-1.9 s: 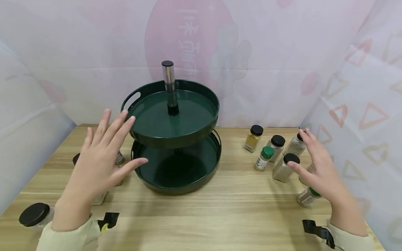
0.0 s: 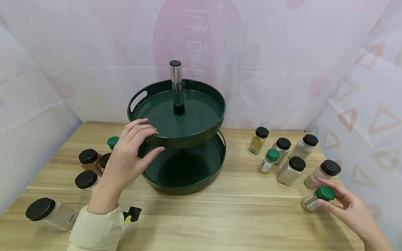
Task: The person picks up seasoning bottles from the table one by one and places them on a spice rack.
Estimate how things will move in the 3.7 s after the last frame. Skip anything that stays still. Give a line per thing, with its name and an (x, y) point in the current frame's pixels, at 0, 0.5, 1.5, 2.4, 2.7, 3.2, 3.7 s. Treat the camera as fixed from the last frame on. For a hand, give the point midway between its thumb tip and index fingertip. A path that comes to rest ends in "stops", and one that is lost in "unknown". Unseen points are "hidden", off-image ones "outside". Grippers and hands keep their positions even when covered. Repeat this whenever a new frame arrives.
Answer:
small green-capped spice bottle: (317, 199) (317, 199) (317, 196) (303, 180) (296, 174) (279, 161) (263, 151)
right hand: (312, 188) (310, 192) (310, 189) (297, 176) (289, 169) (273, 157) (258, 148)

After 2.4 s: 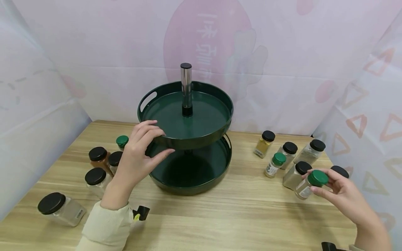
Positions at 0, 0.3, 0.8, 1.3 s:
small green-capped spice bottle: (310, 185) (303, 178) (286, 164) (271, 154)
right hand: (304, 181) (296, 173) (280, 161) (265, 151)

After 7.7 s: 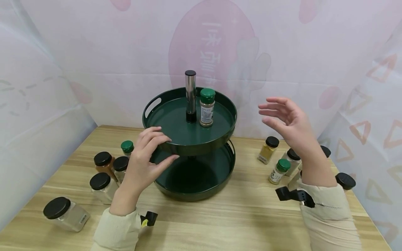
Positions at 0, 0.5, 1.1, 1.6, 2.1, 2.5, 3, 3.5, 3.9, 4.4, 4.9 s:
tall round black-capped bottle with pale label: (339, 185) (339, 185) (339, 185) (339, 185) (339, 185) (339, 185) (335, 188) (336, 188) (336, 189) (337, 186) (341, 176)
right hand: (258, 110) (287, 131) (322, 154) (336, 165) (335, 174) (333, 178) (331, 180) (331, 180) (331, 180) (334, 177) (341, 167)

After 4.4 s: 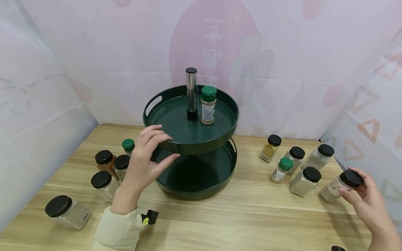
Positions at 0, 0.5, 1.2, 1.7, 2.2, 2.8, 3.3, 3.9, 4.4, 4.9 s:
tall round black-capped bottle with pale label: (340, 186) (345, 176) (344, 160) (330, 149) (308, 137) (284, 127) (273, 113) (256, 92) (238, 93) hidden
right hand: (337, 176) (344, 166) (343, 151) (328, 141) (306, 129) (282, 118) (271, 104) (253, 82) (235, 82) unknown

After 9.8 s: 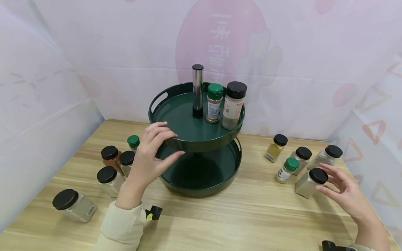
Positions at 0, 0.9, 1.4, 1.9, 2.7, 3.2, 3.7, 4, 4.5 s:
square black-lidded jar of pale powder: (310, 183) (311, 183) (311, 183) (313, 183) (318, 174) (315, 164) (310, 156) (301, 150) (282, 134)
right hand: (312, 175) (307, 176) (307, 177) (309, 177) (316, 168) (313, 158) (307, 151) (300, 145) (280, 129)

